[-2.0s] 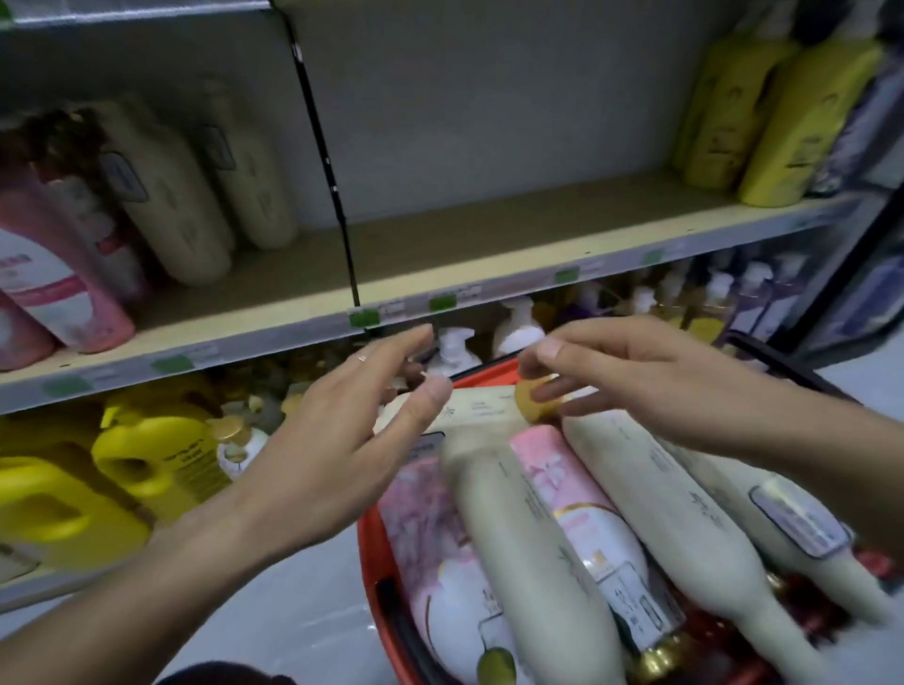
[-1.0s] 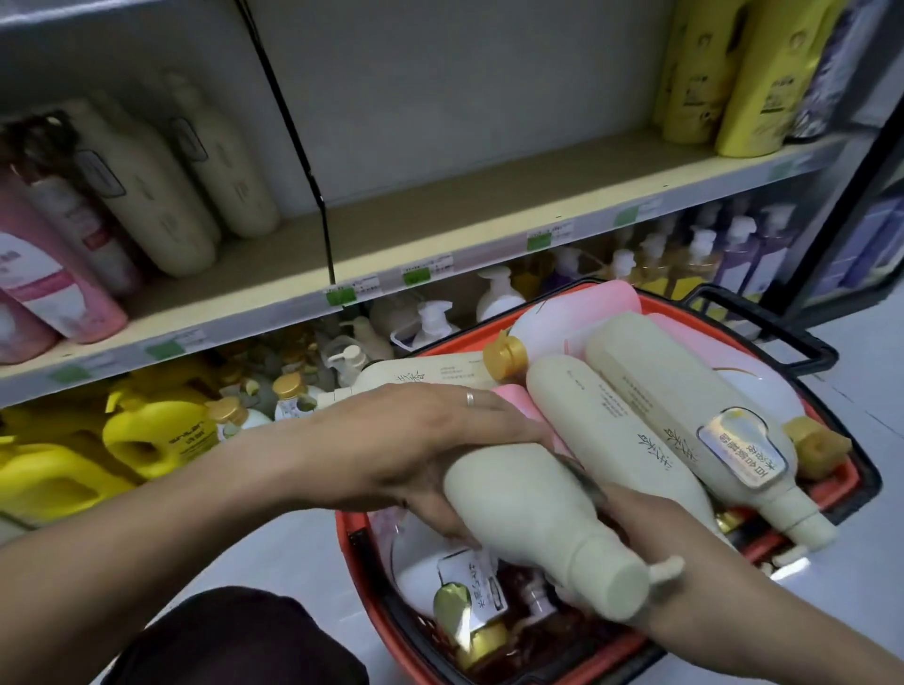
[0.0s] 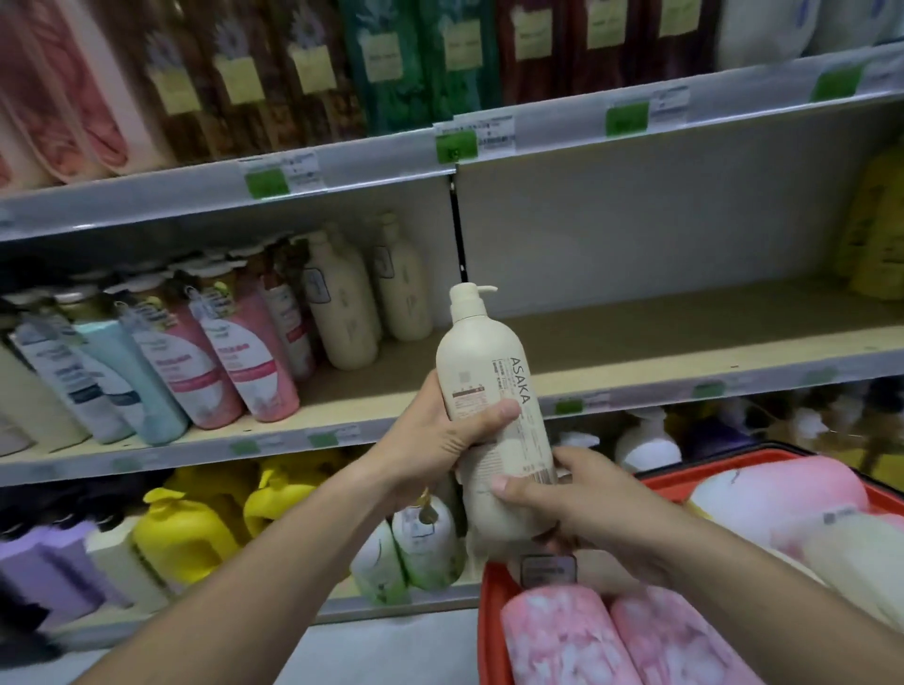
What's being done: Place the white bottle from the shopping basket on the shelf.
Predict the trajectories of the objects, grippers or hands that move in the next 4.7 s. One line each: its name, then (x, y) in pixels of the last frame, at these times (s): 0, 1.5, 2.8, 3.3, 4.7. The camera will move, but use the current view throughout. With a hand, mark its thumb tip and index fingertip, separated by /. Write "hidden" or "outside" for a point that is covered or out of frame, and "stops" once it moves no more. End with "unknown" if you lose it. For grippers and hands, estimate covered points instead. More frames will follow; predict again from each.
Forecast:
cream white pump bottle: (492, 421) (399, 292) stops
left hand: (519, 405)/(501, 376) (407, 318)/(380, 305) (406, 335)/(371, 320) (402, 331)/(368, 320) (361, 339)/(317, 333)
right hand: (495, 482)/(505, 473) (402, 349)/(418, 332) (403, 349)/(414, 333) (400, 339)/(412, 325) (395, 344)/(418, 317)

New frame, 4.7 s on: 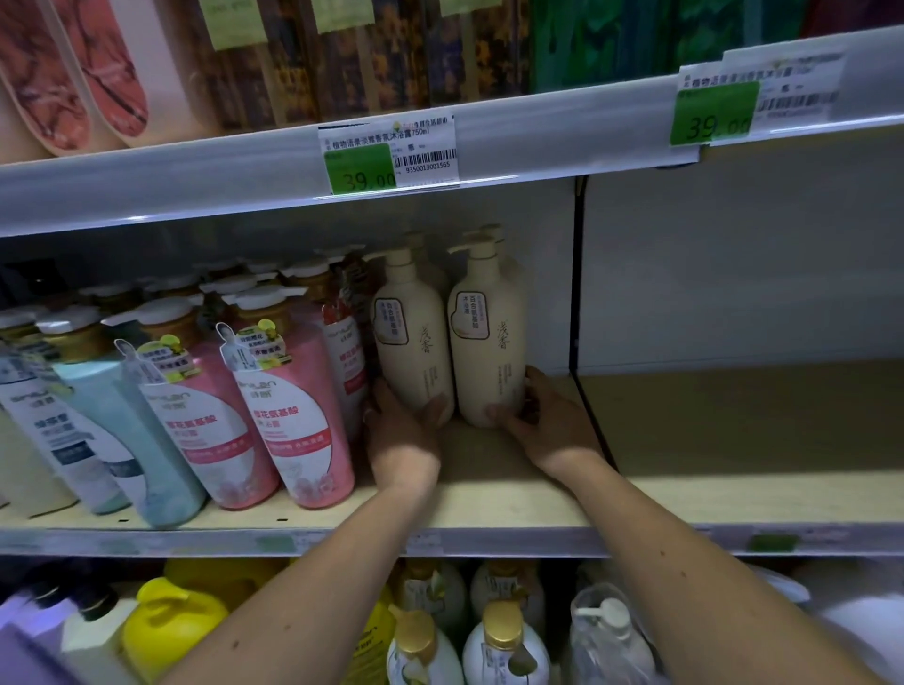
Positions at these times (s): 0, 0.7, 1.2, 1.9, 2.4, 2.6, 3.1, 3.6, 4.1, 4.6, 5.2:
cream white pump bottle: hidden hidden hidden hidden hidden hidden hidden hidden hidden outside (473, 455)
left hand: (440, 393)/(381, 379) (441, 396)/(379, 373) (485, 445)/(472, 388) (466, 454)/(440, 429) (513, 490)/(502, 443) outside/(801, 611) unknown
right hand: (487, 406)/(514, 367) (487, 409)/(513, 372) (498, 412)/(523, 345) (490, 408)/(523, 350) (628, 505)/(628, 461) outside/(899, 592) unknown

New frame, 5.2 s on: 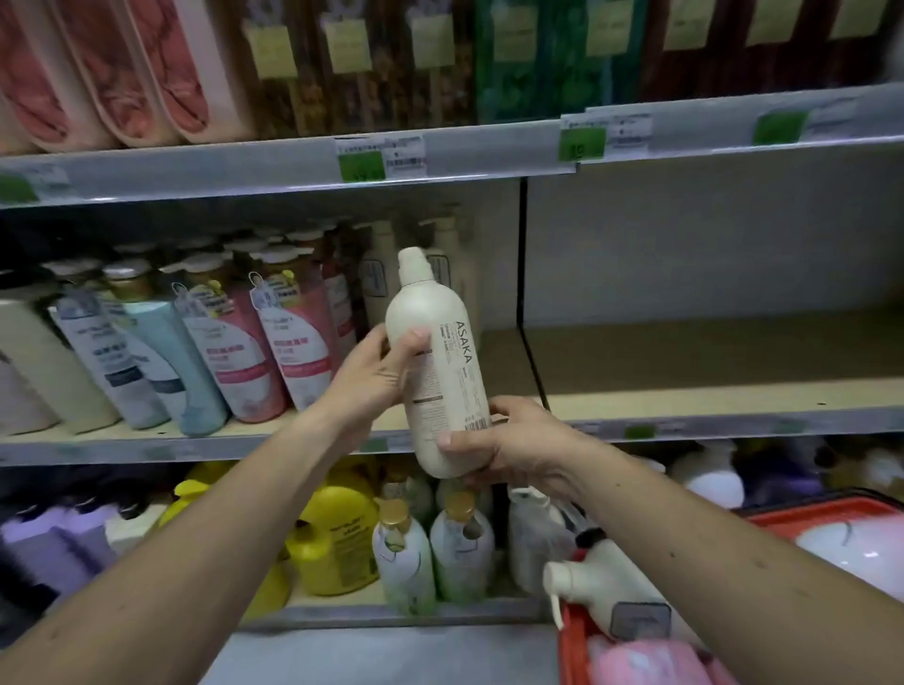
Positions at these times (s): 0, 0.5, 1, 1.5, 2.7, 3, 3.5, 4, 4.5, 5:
cream white pump bottle: (438, 370) (402, 324) (399, 321) (400, 321) (399, 324) (397, 323) (387, 320) stops
left hand: (430, 328)/(423, 326) (424, 334)/(395, 334) (426, 340)/(383, 323) (434, 347)/(373, 353) (401, 368)/(378, 355) (408, 370)/(370, 358) (409, 376)/(360, 352) stops
right hand: (439, 451)/(455, 419) (394, 385)/(420, 378) (392, 388)/(416, 370) (408, 394)/(426, 374) (391, 398)/(424, 359) (401, 395)/(427, 366) (403, 391)/(425, 379) (415, 399)/(420, 369) (414, 400)/(418, 335) (416, 404)/(419, 336)

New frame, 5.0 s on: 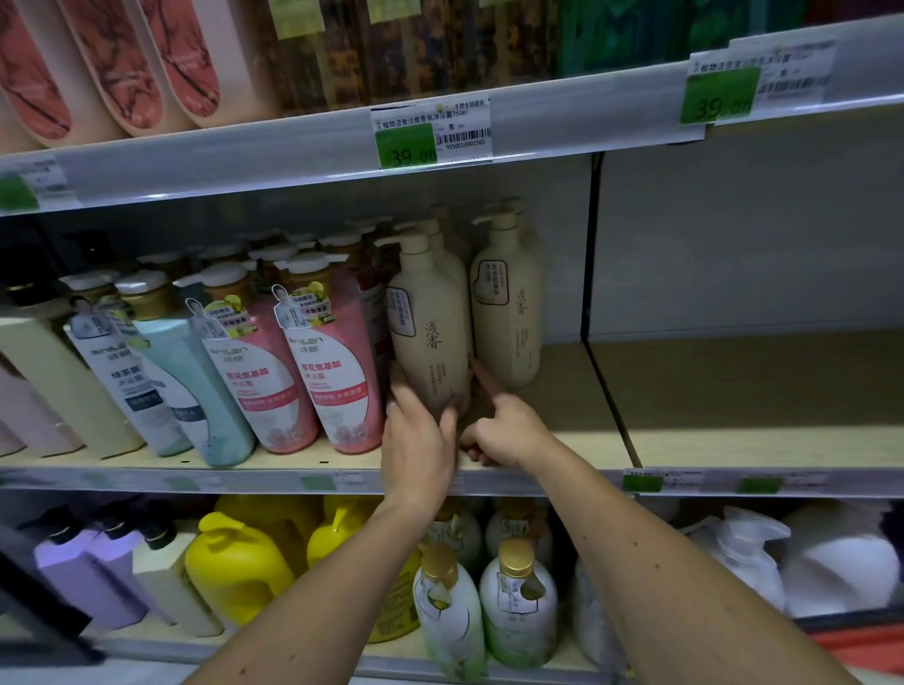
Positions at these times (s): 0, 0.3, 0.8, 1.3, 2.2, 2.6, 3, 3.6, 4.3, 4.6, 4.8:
left hand: (452, 400)/(397, 377) (445, 400)/(404, 377) (434, 392)/(403, 385) (429, 392)/(401, 382) outside outside unknown
right hand: (466, 436)/(468, 355) (467, 434)/(461, 405) (466, 435)/(472, 373) (470, 430)/(471, 392) outside unknown

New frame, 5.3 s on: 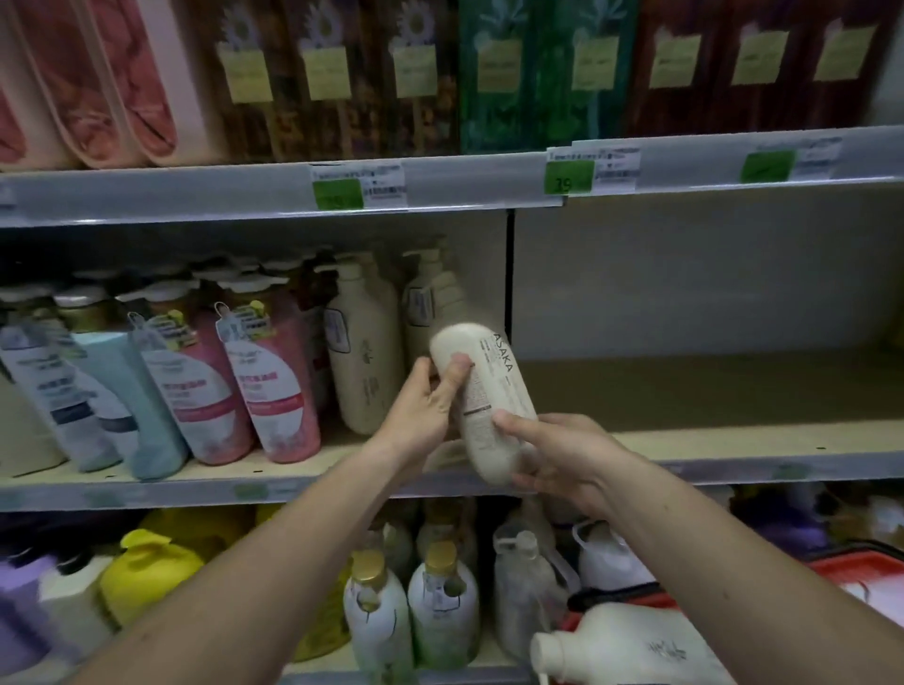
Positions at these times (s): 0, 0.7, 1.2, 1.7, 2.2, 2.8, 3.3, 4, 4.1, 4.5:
cream white pump bottle: (484, 395) (442, 358) (438, 345) (468, 354) (459, 355) (438, 355) (433, 350) stops
left hand: (467, 356)/(463, 368) (434, 351)/(416, 375) (451, 389)/(420, 392) (466, 393)/(440, 370) (472, 392)/(429, 383) (447, 402)/(405, 379) (444, 401)/(405, 385) (414, 405)/(337, 385) (404, 405)/(337, 386) (382, 407)/(337, 392)
right hand: (487, 421)/(500, 428) (421, 404)/(468, 397) (443, 406)/(460, 392) (450, 411)/(489, 402) (455, 431)/(479, 412) (440, 417)/(459, 396) (448, 420)/(460, 410) (431, 398)/(467, 413) (428, 397)/(464, 415) (426, 397)/(460, 408)

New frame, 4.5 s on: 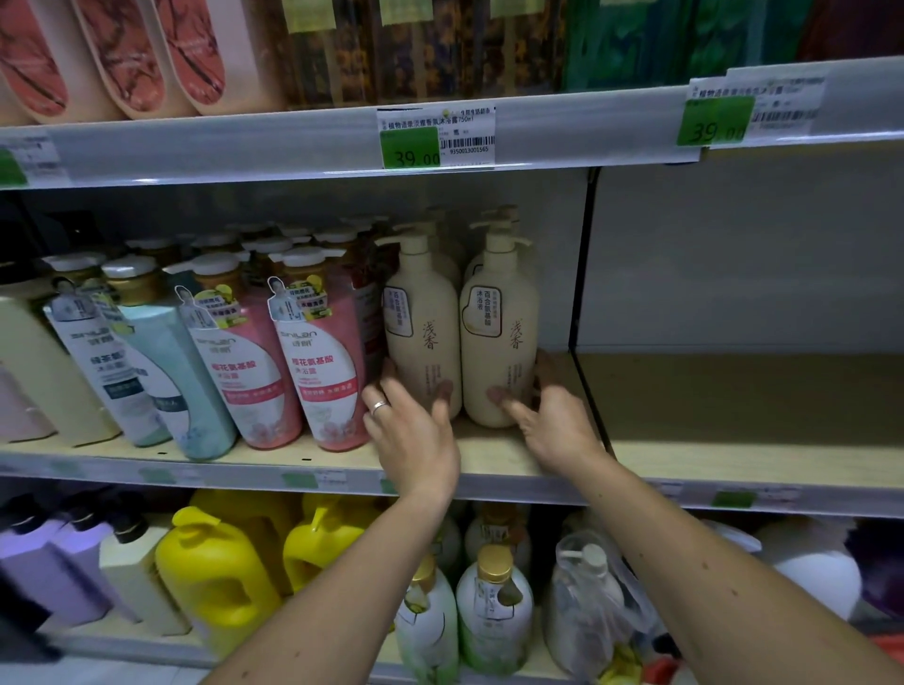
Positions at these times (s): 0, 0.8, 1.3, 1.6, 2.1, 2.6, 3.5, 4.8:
cream white pump bottle: hidden hidden outside outside outside outside (751, 662) (536, 436)
left hand: (438, 398)/(389, 379) (455, 413)/(427, 373) (460, 430)/(439, 372) (551, 463)/(544, 388) outside/(789, 622) outside/(734, 648) outside/(780, 633) (623, 510)/(498, 419)
right hand: (488, 390)/(524, 404) (501, 389)/(529, 374) (518, 384)/(553, 369) (638, 384)/(635, 359) outside outside outside/(816, 672) (564, 588)/(549, 509)

